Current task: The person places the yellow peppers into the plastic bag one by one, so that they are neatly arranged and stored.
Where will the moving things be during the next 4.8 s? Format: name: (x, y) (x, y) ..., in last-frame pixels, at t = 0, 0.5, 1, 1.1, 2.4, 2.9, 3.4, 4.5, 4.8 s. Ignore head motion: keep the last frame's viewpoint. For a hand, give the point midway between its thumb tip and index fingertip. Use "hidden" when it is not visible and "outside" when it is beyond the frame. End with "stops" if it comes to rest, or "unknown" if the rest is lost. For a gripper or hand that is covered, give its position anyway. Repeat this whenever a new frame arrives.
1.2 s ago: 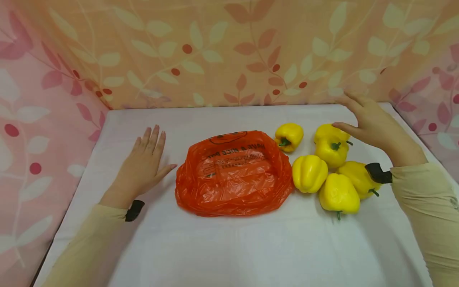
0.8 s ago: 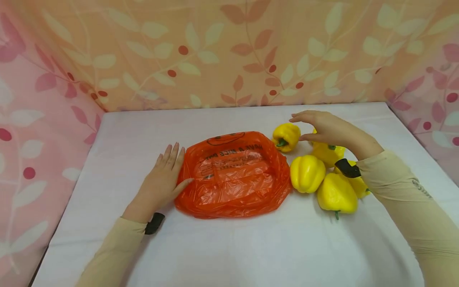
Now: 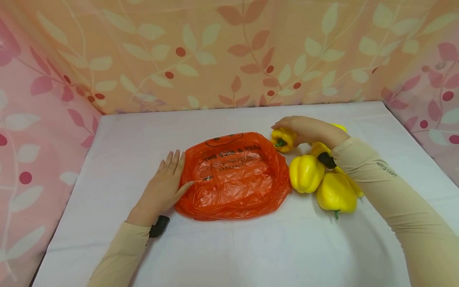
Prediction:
yellow bell pepper: (284, 139) (285, 138) (283, 128) (282, 126) (249, 135) (223, 142) (211, 150) (205, 159) (204, 159)
right hand: (283, 138) (285, 136) (287, 126) (287, 124) (257, 134) (229, 140) (216, 147) (210, 157) (209, 157)

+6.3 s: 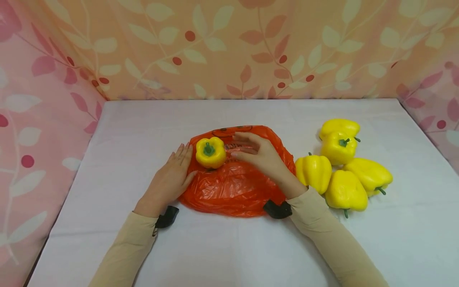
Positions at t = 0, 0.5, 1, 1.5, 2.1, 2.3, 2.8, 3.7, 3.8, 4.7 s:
yellow bell pepper: (313, 173) (313, 173) (313, 173) (313, 173) (316, 182) (316, 181) (318, 183) (323, 158) (324, 157) (300, 154)
right hand: (233, 144) (284, 144) (335, 153) (327, 160) (318, 165) (316, 168) (316, 174) (324, 157) (325, 157) (305, 153)

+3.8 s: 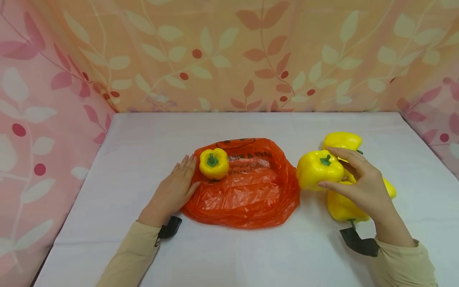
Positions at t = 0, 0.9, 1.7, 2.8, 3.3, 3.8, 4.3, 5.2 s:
yellow bell pepper: (320, 170) (301, 167) (267, 164) (228, 183) (224, 189) (223, 189) (218, 188) (214, 190)
right hand: (326, 168) (306, 165) (271, 162) (229, 183) (223, 188) stops

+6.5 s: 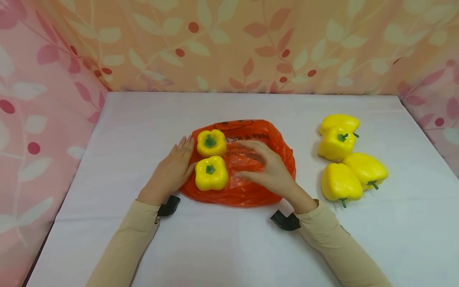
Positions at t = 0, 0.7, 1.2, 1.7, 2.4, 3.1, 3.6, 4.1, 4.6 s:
yellow bell pepper: (341, 183) (341, 183) (341, 183) (341, 183) (338, 180) (335, 177) (327, 178) (323, 177) (325, 173)
right hand: (236, 160) (286, 167) (321, 181) (356, 188) (348, 188) (343, 182) (340, 177) (337, 168) (341, 167)

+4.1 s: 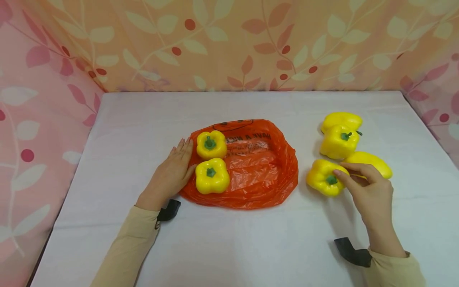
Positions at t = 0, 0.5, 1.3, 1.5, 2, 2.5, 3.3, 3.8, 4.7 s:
yellow bell pepper: (327, 178) (329, 174) (331, 171) (332, 170) (322, 162) (310, 155) (267, 147) (254, 143) (242, 143)
right hand: (341, 168) (345, 167) (336, 171) (337, 171) (329, 164) (315, 157) (271, 147) (257, 143) (243, 141)

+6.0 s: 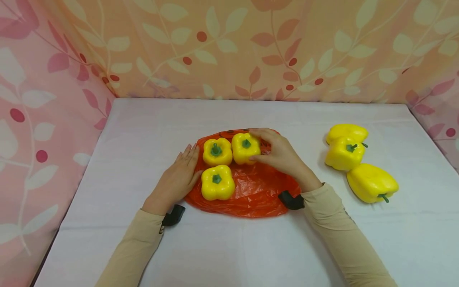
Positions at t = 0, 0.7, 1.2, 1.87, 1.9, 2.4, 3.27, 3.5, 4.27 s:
right hand: (249, 146) (250, 143) (259, 142) (290, 138) (291, 138) (319, 137) (355, 132) (359, 133) (353, 140)

